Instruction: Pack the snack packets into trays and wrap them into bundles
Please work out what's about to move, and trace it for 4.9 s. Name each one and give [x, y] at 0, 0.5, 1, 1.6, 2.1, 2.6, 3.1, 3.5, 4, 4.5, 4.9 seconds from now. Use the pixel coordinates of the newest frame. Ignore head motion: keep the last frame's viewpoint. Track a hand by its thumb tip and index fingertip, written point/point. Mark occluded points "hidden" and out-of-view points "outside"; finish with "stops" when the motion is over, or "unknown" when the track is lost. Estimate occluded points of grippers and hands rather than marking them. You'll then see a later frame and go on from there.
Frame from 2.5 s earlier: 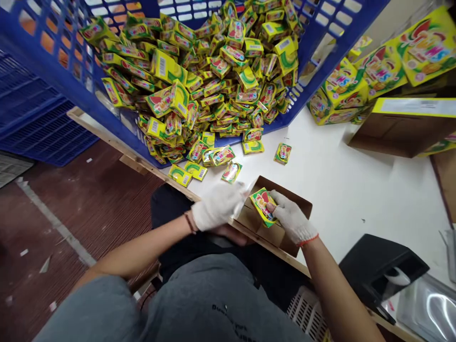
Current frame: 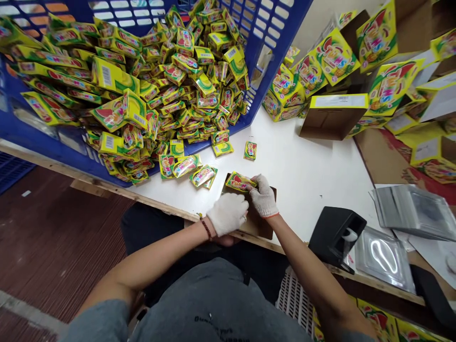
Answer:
yellow-green snack packet pair: [241, 182] [233, 189] [236, 195] stops
yellow-green snack packet: [203, 176] [203, 176] [203, 175] [203, 174] [254, 207] [252, 223] [253, 227] stops
yellow-green snack packet: [187, 166] [187, 166] [187, 166] hidden hidden [195, 174] [247, 186] [262, 202] [254, 210] stops
yellow-green snack packet: [209, 177] [209, 177] [209, 177] [209, 177] [209, 177] [209, 177] [209, 177] [211, 175] [213, 174] [263, 184] [257, 196]
left hand: [244, 212]/[241, 210] [246, 222]/[239, 208] [214, 187]/[214, 180] [201, 181]/[200, 171] [207, 189]/[201, 172] [195, 180]/[192, 175] [243, 192]/[239, 189] [231, 183]/[228, 175] [213, 185]/[206, 170] [247, 194]/[259, 180] [246, 213]/[245, 209]
right hand: [251, 188]/[251, 184] [241, 194]/[239, 189] [237, 198]/[234, 195] [231, 191]/[226, 192] [252, 211]/[247, 204] [257, 225]/[254, 219] [248, 213]/[246, 211] [259, 198]/[253, 196] [256, 208]/[254, 203] [263, 185]/[259, 175] [266, 195]/[261, 191]

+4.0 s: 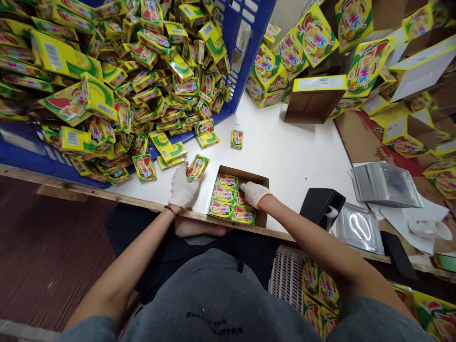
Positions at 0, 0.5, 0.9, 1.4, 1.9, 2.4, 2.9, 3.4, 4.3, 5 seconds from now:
yellow-green snack packet: [197, 167] [247, 173] [244, 186] [244, 187] [244, 188] [244, 189] hidden hidden hidden hidden
yellow-green snack packet: [173, 151] [173, 151] [173, 151] [173, 151] [173, 151] [175, 158] [219, 182] [217, 206] [217, 210] [217, 210]
yellow-green snack packet: [170, 161] [170, 161] [170, 161] [170, 161] [170, 161] [166, 163] [161, 165] [183, 165] [244, 211] [242, 215]
yellow-green snack packet: [144, 167] [144, 167] [144, 167] [144, 167] [144, 167] [144, 167] [144, 167] [144, 167] [141, 171] [228, 178]
left hand: [199, 179]/[190, 165] [232, 185]/[243, 169] [234, 203]/[234, 200] [255, 204]/[259, 188] [255, 207]/[254, 197] [173, 167]/[177, 158] [190, 171]/[188, 167] [182, 166]/[185, 169] [164, 176]/[141, 171] [216, 192]/[224, 172]
right hand: [244, 197]/[243, 193] [247, 174]/[243, 164] [253, 184]/[248, 181] [263, 179]/[257, 172] [264, 189]/[257, 180] [260, 182]/[256, 174] [226, 186]/[220, 180] [220, 206]/[223, 210] [243, 210]/[243, 209] [236, 182]/[234, 177]

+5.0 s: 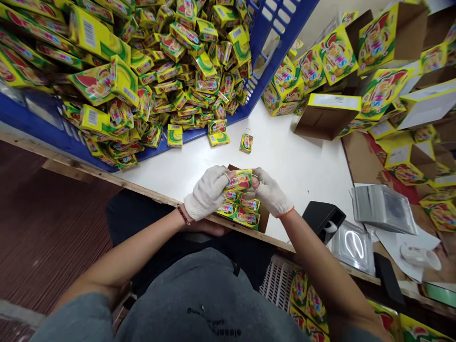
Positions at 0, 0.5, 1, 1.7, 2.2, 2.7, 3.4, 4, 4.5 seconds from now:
yellow-green snack packet: [240, 179] [231, 191] [227, 192] hidden hidden hidden hidden hidden hidden
yellow-green snack packet: [175, 135] [175, 135] [198, 146] [245, 191] hidden hidden hidden hidden hidden
yellow-green snack packet: [217, 126] [217, 126] [217, 126] [217, 126] [219, 125] [244, 151] [228, 178] hidden hidden
left hand: [224, 191]/[235, 172] [195, 159]/[184, 147] [193, 147]/[195, 154] [234, 207]/[235, 199] [220, 144]/[220, 139] [238, 156]/[240, 155] [240, 215]/[231, 207] [239, 201]/[240, 186] [238, 202]/[239, 188]
right hand: [245, 184]/[242, 179] [234, 189]/[229, 187] [234, 181]/[230, 170] [247, 197]/[243, 192] [243, 200]/[238, 193] [246, 169]/[238, 164] [234, 179]/[229, 175] [251, 151]/[243, 145] [250, 150]/[251, 140]

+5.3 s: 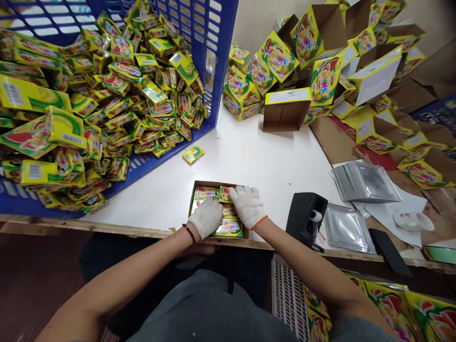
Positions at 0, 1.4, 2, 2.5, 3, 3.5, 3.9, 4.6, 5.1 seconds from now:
open cardboard tray: [219, 210] [217, 220] [216, 214] stops
yellow-green snack packet: hidden hidden hidden [180, 168] [204, 195] [203, 228] [202, 228] stops
yellow-green snack packet: hidden hidden hidden [173, 180] [159, 203] [183, 207] [218, 217] [223, 231] [224, 232]
yellow-green snack packet: hidden hidden hidden hidden [179, 174] [179, 174] [179, 174] [182, 173] [189, 191]
yellow-green snack packet: hidden hidden hidden hidden [143, 172] [143, 172] [143, 172] [150, 179] [149, 192]
left hand: [222, 215]/[219, 210] [205, 192]/[208, 185] unknown
right hand: [237, 198]/[231, 191] [240, 196]/[237, 190] [170, 137]/[173, 139] [183, 175]/[185, 170] [209, 195]/[209, 192] [214, 223]/[212, 228] [227, 213]/[223, 215] [217, 211]/[215, 207] [193, 190]/[189, 179]

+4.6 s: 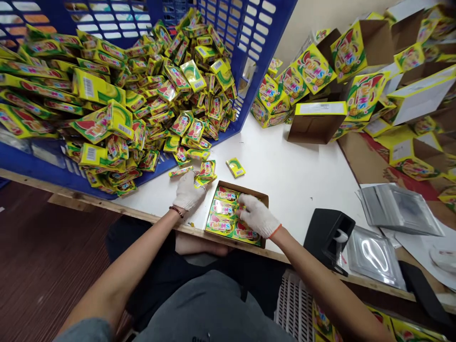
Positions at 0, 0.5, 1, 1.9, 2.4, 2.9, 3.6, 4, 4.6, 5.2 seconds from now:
yellow-green snack packet: [207, 170] [221, 187] [225, 206] [225, 207] [224, 207] [224, 207] [224, 207] [224, 207] hidden hidden
yellow-green snack packet: [181, 171] [185, 183] [189, 182] [239, 202] [246, 210] [248, 215] hidden hidden hidden hidden
yellow-green snack packet: [204, 181] [204, 181] [204, 181] [204, 181] [215, 179] [220, 178] [231, 193] [224, 191] hidden hidden
yellow-green snack packet: hidden [183, 157] [183, 157] [183, 157] [183, 157] [183, 157] [183, 157] [183, 156] [187, 164] [190, 171]
left hand: [207, 185]/[201, 175] [213, 193]/[214, 184] [187, 193]/[184, 179] [245, 203]/[244, 206] [213, 179]/[216, 172] [212, 190]/[210, 170] [220, 203]/[216, 208] [194, 163]/[178, 156] [190, 164]/[188, 154] [189, 182]/[189, 165]
right hand: [238, 211]/[236, 208] [227, 187]/[219, 176] [226, 205]/[222, 203] [248, 203]/[244, 200] [248, 208]/[246, 206] [232, 188]/[232, 178] [240, 195]/[233, 190] [233, 192]/[227, 192] [230, 195]/[223, 189] [219, 203]/[215, 195]

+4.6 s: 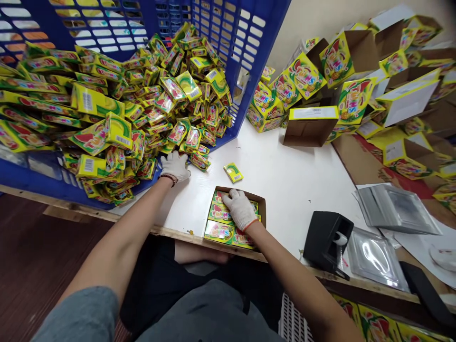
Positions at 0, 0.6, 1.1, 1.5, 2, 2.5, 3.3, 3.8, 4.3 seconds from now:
yellow-green snack packet: [233, 172] [233, 172] [233, 172] [233, 172] [233, 172] [233, 172] [234, 172] [226, 232] [221, 231]
yellow-green snack packet: [185, 171] [188, 177] [205, 196] [250, 202] stops
yellow-green snack packet: [199, 161] [199, 161] [199, 161] [199, 161] [199, 161] [199, 161] [189, 169] [199, 180] [212, 196]
left hand: [188, 171]/[186, 160] [187, 188]/[187, 171] [196, 203]/[197, 193] [233, 222]/[236, 212] [236, 226]/[235, 219] [242, 229]/[240, 225] [202, 180]/[206, 179] [200, 171]/[204, 168] [214, 193]/[207, 193]
right hand: [229, 201]/[222, 194] [218, 209]/[214, 201] [226, 194]/[220, 184] [261, 203]/[254, 199] [250, 216]/[249, 203] [253, 211]/[248, 211] [232, 178]/[237, 172] [237, 227]/[234, 224] [239, 212]/[234, 205]

